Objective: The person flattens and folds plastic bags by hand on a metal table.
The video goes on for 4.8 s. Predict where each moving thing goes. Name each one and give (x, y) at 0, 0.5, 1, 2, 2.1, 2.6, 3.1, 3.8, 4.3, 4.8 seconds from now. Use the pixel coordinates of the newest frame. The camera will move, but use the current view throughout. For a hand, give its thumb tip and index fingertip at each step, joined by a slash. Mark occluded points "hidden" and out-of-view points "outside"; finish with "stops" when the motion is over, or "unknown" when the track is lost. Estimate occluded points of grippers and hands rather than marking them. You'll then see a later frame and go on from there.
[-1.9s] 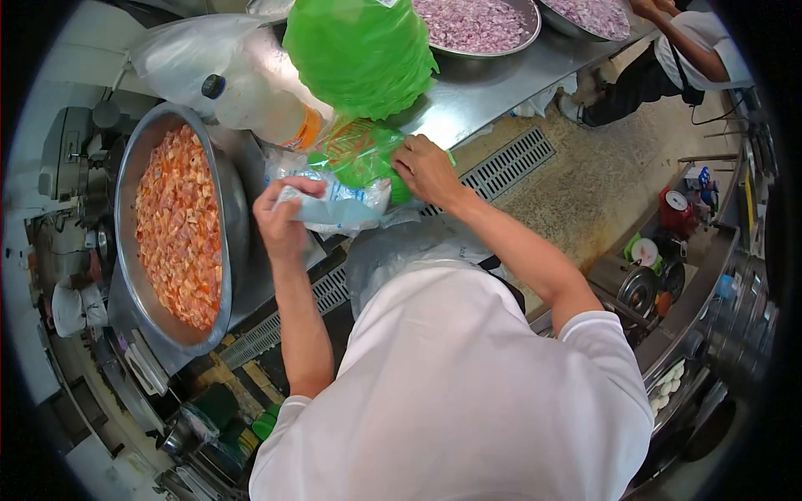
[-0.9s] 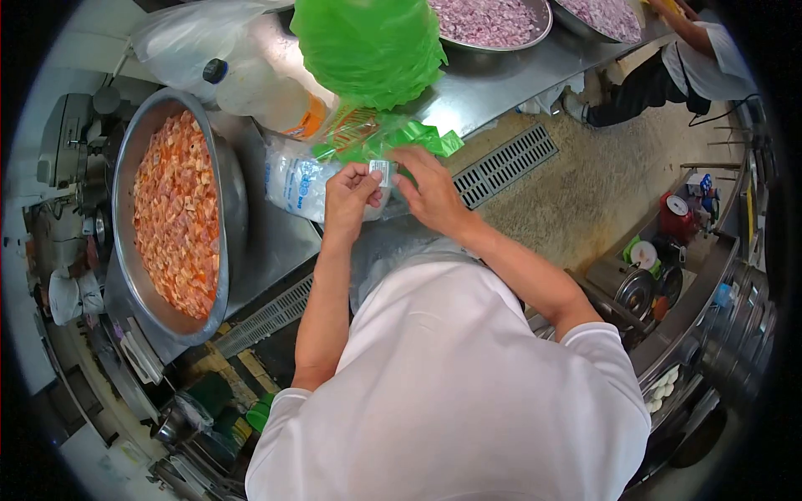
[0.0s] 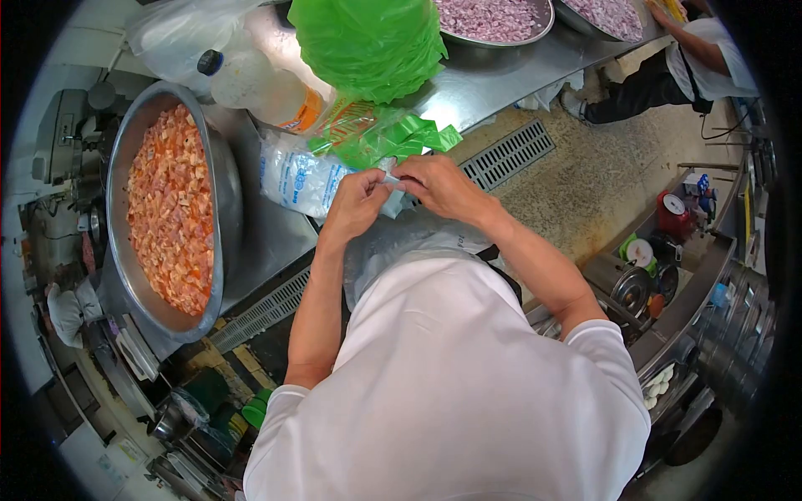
light blue label backing strip: (392, 199) (384, 195) (384, 199) (388, 203) (389, 205) (388, 208) (381, 205) (387, 205) (370, 204) (368, 202)
small white printed label: (392, 178) (422, 152) hidden hidden hidden hidden (388, 137) (372, 152) (359, 165) (358, 164)
single green plastic bag: hidden hidden hidden hidden hidden hidden (379, 153) (388, 145) (366, 148) (351, 145)
left hand: (389, 188)/(391, 190) (379, 193)/(388, 173) (368, 167)/(349, 127) (368, 176)/(369, 148) (368, 179)/(374, 159) (365, 183)/(369, 162) (354, 183)/(355, 171) (359, 146)/(363, 147) (339, 153)/(350, 153) (345, 136)/(358, 142)
right hand: (402, 187)/(399, 176) (431, 151)/(428, 150) (387, 139)/(385, 131) (398, 160)/(391, 151) (397, 159)/(391, 151) (397, 159)/(393, 152) (408, 140)/(406, 134) (425, 160)/(428, 154) (388, 163)/(389, 150) (368, 168)/(368, 148)

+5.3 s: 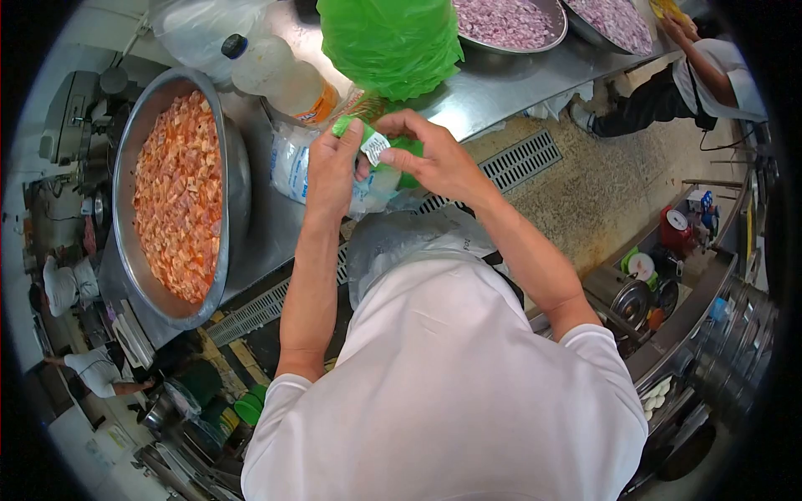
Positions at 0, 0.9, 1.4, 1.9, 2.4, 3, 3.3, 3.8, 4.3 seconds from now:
light blue label backing strip: (381, 190) (380, 191) (382, 190) (387, 190) (394, 198) (391, 204) (386, 204) (362, 196) (352, 196)
small white printed label: (375, 148) (375, 142) (380, 144) (387, 149) (392, 155) (394, 162) (392, 161) (288, 186) (312, 165)
single green plastic bag: (373, 140) (387, 133) (383, 133) (379, 138) (379, 141) (373, 146) (379, 147) (348, 136) (385, 123)
left hand: (358, 122)/(372, 128) (350, 125)/(351, 134) (370, 136)/(373, 149) (380, 135)/(383, 145) (385, 143)/(381, 149) (380, 143)/(383, 149) (374, 147)/(382, 147) (276, 155)/(307, 126) (301, 145)/(316, 135)
right hand: (383, 151)/(389, 137) (379, 153)/(381, 164) (387, 152)/(393, 163) (392, 150)/(395, 164) (397, 152)/(408, 164) (400, 157)/(403, 171) (427, 140)/(420, 165) (463, 113)/(421, 122) (455, 119)/(442, 106)

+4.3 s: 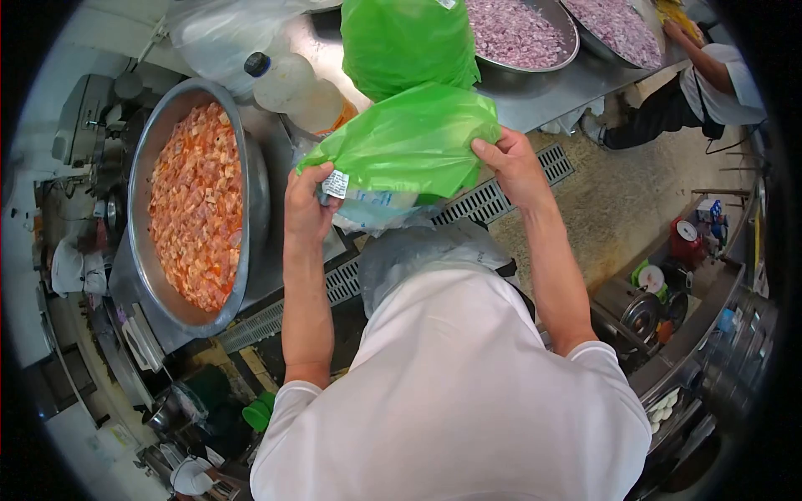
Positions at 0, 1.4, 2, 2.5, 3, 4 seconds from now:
light blue label backing strip: (373, 215) (425, 162) (413, 173) (398, 202) (463, 273) (418, 365)
single green plastic bag: (403, 142) (404, 21) (405, 34) stops
pack of green plastic bags: (407, 138) (407, 138) (407, 138) (407, 138) (407, 138) (451, 231)
left hand: (324, 164)/(338, 155) (380, 55)/(378, 50) (379, 70)/(359, 49) (344, 136)/(345, 129) (440, 273)/(429, 262) (422, 372)/(425, 368)
right hand: (473, 142)/(460, 128) (457, 54)/(445, 39) (488, 45)/(483, 32) (508, 34)/(498, 29) (473, 270)/(474, 264) (457, 205)/(453, 194)

